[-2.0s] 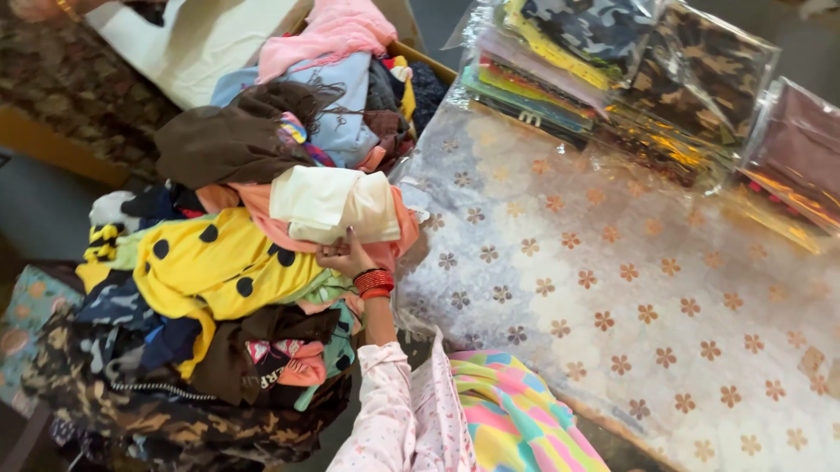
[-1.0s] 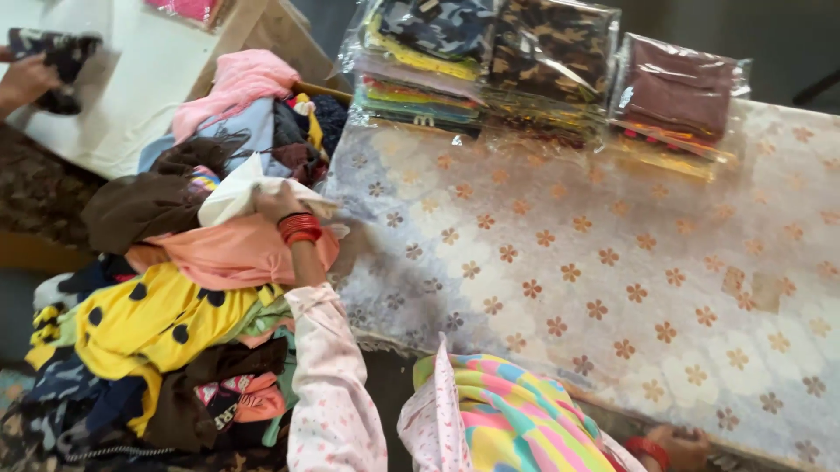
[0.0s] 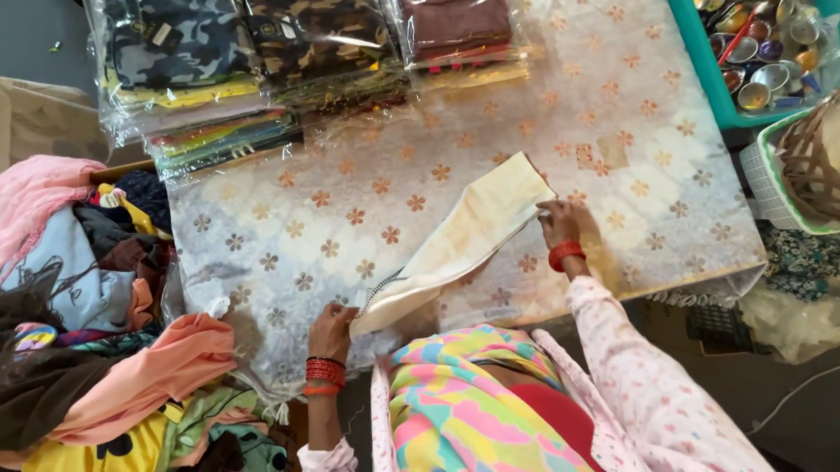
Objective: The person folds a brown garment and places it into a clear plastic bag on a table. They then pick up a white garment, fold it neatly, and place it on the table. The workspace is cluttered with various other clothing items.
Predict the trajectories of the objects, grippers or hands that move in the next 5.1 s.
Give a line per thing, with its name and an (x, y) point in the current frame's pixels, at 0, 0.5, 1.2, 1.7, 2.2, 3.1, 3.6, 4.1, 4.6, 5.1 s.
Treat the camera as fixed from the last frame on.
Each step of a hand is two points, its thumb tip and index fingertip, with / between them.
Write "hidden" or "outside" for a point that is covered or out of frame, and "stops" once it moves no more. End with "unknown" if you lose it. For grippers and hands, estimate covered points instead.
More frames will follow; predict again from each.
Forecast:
white drawstring pants: (459, 240) (453, 247) (449, 251) (476, 224) (403, 215) (387, 165) (404, 135) (417, 224) (429, 228) (436, 232)
left hand: (348, 324)/(360, 313) (399, 350)/(390, 343) (440, 311)/(417, 285) (376, 309)/(381, 290) (338, 285)/(319, 285) (251, 178)/(261, 163) (279, 222)/(288, 187) (321, 296)/(335, 265) (419, 269)/(418, 243) (435, 266)/(414, 236)
right hand: (543, 216)/(542, 203) (538, 210)/(533, 207) (535, 179)/(531, 173) (609, 123)/(613, 125) (502, 166)/(512, 134) (530, 97)/(534, 95) (548, 118)/(546, 112) (570, 215)/(570, 206) (559, 214)/(590, 205) (570, 207)/(583, 200)

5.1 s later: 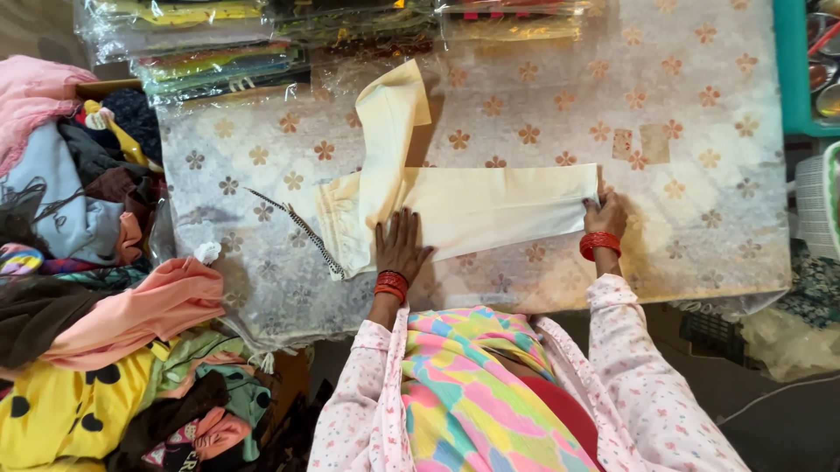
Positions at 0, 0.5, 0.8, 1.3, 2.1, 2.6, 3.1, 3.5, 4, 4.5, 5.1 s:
white drawstring pants: (440, 210) (434, 216) (448, 215) (427, 220) (422, 225) (427, 224) (429, 231) (428, 228) (434, 229) stops
left hand: (434, 248)/(416, 213) (423, 221)/(422, 194) (414, 200)/(387, 176) (379, 147)/(378, 142) (348, 256)/(343, 259) (407, 189)/(400, 182) (376, 180)/(330, 189) (379, 179)/(331, 185) (432, 234)/(418, 206) (424, 228)/(408, 200) (387, 311)/(372, 283)
right hand: (586, 201)/(601, 196) (487, 217)/(499, 185) (564, 180)/(597, 158) (560, 181)/(594, 161) (562, 180)/(596, 160) (562, 180)/(595, 159) (558, 183)/(593, 162) (560, 185)/(596, 163) (479, 221)/(493, 187) (585, 161)/(627, 152) (551, 218)/(584, 195)

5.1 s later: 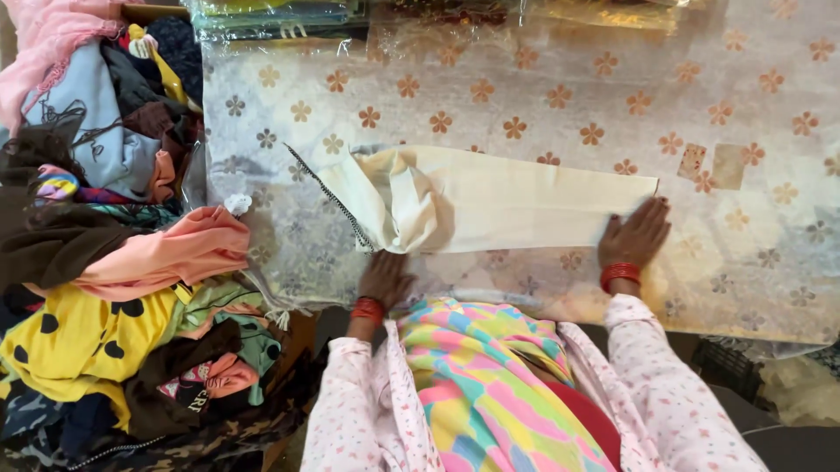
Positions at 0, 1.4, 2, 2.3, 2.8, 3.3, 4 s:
left hand: (417, 278)/(407, 248) (391, 260)/(388, 249) (378, 241)/(379, 230) (382, 236)/(381, 227) (375, 234)/(379, 231) (379, 236)/(381, 232) (415, 215)/(384, 189)
right hand: (607, 214)/(649, 196) (614, 182)/(595, 178) (623, 217)/(639, 213) (623, 197)/(643, 196) (633, 219)/(650, 214) (631, 219)/(651, 216) (591, 195)/(624, 171)

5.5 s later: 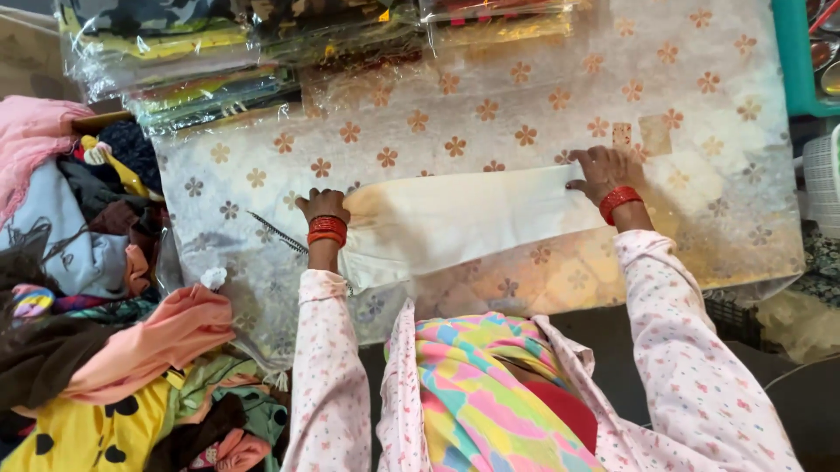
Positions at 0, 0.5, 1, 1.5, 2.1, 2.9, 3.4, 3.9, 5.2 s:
white drawstring pants: (459, 220) (447, 230) (449, 209) (453, 236) (461, 235) (466, 237) stops
left hand: (341, 212)/(340, 203) (324, 244)/(310, 231) (329, 259)/(333, 256) (343, 287)/(353, 282) (417, 240)/(402, 211) (430, 234)/(415, 209) (367, 223)/(352, 200) (405, 226)/(380, 209) (426, 204)/(417, 178)
right hand: (568, 183)/(575, 152) (570, 185)/(573, 165) (590, 182)/(587, 187) (591, 222)/(585, 229) (476, 237)/(480, 202) (442, 239)/(442, 209) (584, 173)/(614, 147) (480, 218)/(498, 198) (570, 182)/(593, 152)

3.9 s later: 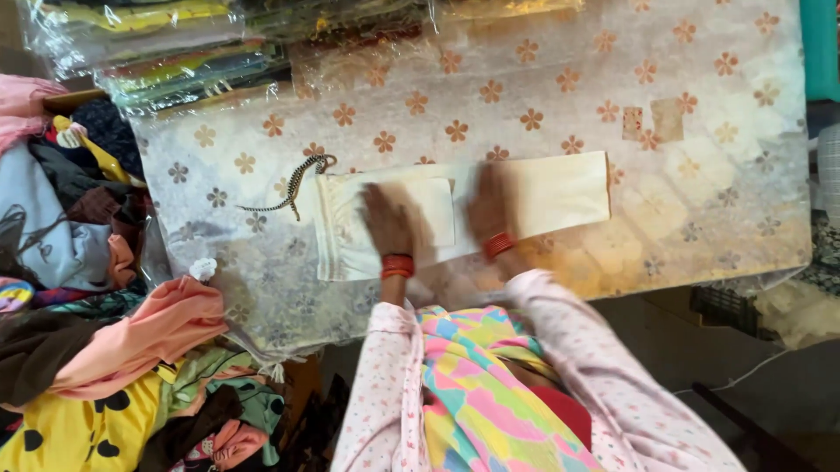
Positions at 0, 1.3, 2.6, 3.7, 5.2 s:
white drawstring pants: (462, 212) (462, 213) (469, 211) (445, 226) (455, 218)
left hand: (396, 206)/(369, 187) (419, 183)/(410, 154) (486, 200)/(501, 190) (417, 240)/(428, 234) (437, 194)/(430, 166)
right hand: (476, 198)/(496, 177) (575, 162)/(601, 131) (602, 185)/(610, 178) (480, 229)/(489, 201) (526, 189)/(554, 157)

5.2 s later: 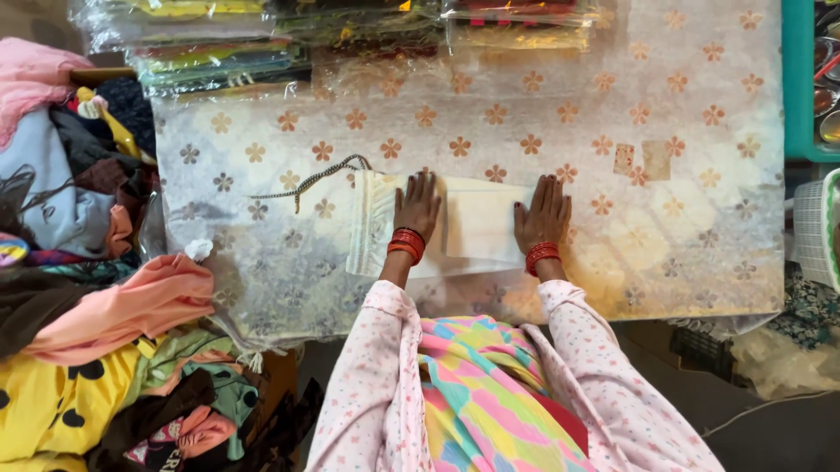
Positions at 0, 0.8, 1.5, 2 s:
white drawstring pants: (449, 226) (469, 225) (433, 236) (438, 234)
left hand: (435, 201)/(431, 174) (475, 241)/(481, 228) (430, 274)/(439, 290) (439, 241)/(440, 213)
right hand: (517, 206)/(546, 178) (530, 222)/(537, 212) (437, 234)/(439, 219) (442, 242)/(451, 208)

